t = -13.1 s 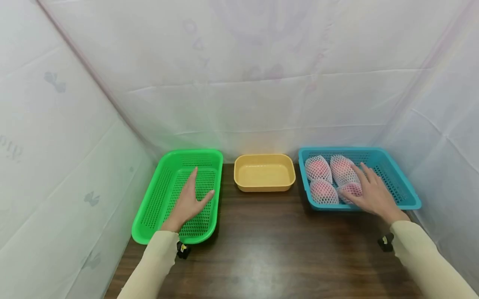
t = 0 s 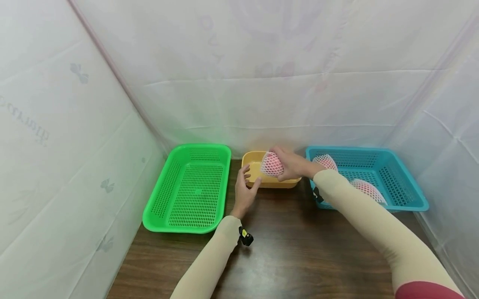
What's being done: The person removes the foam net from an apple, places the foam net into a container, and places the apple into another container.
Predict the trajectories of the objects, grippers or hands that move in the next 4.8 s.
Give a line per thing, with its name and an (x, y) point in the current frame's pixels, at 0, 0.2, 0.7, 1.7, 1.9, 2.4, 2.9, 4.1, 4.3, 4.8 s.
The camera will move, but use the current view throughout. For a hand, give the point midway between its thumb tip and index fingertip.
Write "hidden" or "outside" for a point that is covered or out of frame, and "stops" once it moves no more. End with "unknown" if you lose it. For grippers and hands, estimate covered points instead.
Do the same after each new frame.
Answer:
red apple: (273, 164) (273, 167) (271, 172) (266, 187) (266, 189) (265, 193) (263, 199) stops
white foam net: (272, 164) (272, 167) (270, 172) (265, 187) (265, 189) (264, 193) (263, 199) stops
left hand: (249, 171) (248, 172) (248, 175) (247, 184) (246, 185) (247, 189) (246, 190) (246, 192) (245, 193) (246, 199)
right hand: (267, 165) (266, 168) (265, 174) (261, 187) (261, 188) (258, 193) (257, 199) stops

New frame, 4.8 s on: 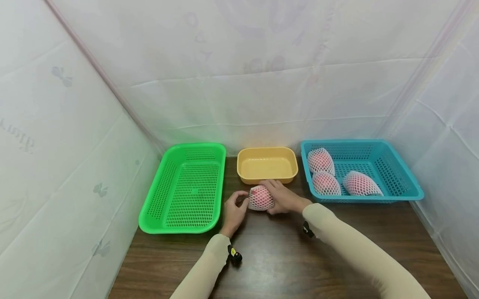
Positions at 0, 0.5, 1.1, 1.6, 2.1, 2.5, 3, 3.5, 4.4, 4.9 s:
white foam net: (261, 199) (263, 199) (266, 201) (266, 202) (268, 201) (270, 202) (271, 202) (270, 201) (265, 201) (264, 198)
left hand: (242, 197) (243, 198) (242, 201) (244, 202) (250, 201) stops
right hand: (257, 198) (260, 197) (265, 200) (269, 201) (273, 200) (274, 200) (274, 200) (270, 199) (273, 196) (272, 191)

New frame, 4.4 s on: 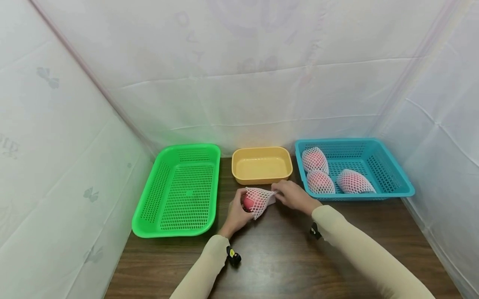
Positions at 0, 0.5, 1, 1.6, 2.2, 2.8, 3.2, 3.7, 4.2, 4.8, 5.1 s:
white foam net: (260, 201) (260, 199) (263, 193) (267, 185) (264, 172) (252, 151) (248, 153) (245, 161) (248, 165) stops
right hand: (268, 196) (268, 191) (271, 184) (271, 175) (264, 163) (256, 159) (250, 167) (245, 174) stops

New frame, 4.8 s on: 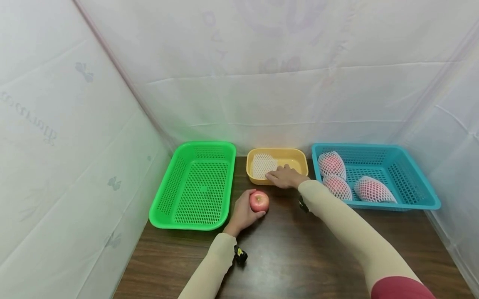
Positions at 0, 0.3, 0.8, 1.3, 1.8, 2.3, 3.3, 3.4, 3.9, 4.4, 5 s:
red apple: (259, 202) (260, 202) (261, 203) (260, 203) (258, 196) (253, 188) (223, 173) (221, 173) (209, 174) (201, 176) (194, 180)
left hand: (255, 201) (255, 203) (255, 204) (254, 202) (253, 197) (248, 188) (220, 174) (217, 174) (205, 175) (196, 177) (189, 181)
right hand: (261, 175) (262, 175) (262, 175) (265, 182) (262, 188) (257, 189) (243, 189) (242, 189) (235, 189) (228, 191) (221, 193)

